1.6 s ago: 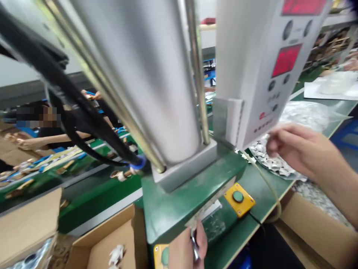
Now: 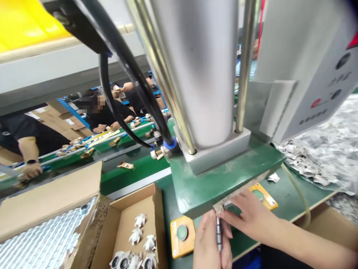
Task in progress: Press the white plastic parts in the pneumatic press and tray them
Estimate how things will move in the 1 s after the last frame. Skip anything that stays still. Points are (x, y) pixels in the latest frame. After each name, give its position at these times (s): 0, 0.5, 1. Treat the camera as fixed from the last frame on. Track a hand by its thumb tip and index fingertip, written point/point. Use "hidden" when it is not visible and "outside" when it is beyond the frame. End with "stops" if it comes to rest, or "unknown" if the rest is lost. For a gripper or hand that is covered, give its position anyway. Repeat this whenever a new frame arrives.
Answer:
stack of metal rings: (219, 232) (217, 236) (200, 244)
white plastic impeller: (226, 204) (226, 219) (236, 207)
left hand: (212, 208)/(228, 234) (211, 210)/(227, 238) (193, 215)/(203, 222)
right hand: (221, 211)/(216, 204) (232, 223)/(223, 217) (228, 195)/(230, 205)

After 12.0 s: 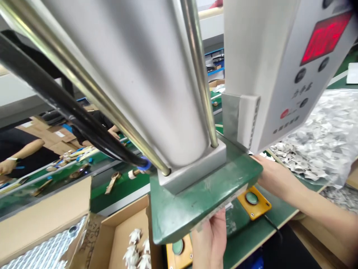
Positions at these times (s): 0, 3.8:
left hand: (209, 193)/(204, 196) (193, 250)/(205, 254)

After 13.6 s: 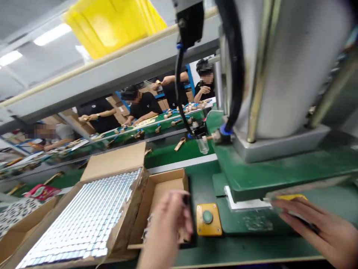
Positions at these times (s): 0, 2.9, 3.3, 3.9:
right hand: (289, 218)/(276, 205) (161, 203)/(164, 192) (299, 197)/(290, 192) (299, 178)/(295, 174)

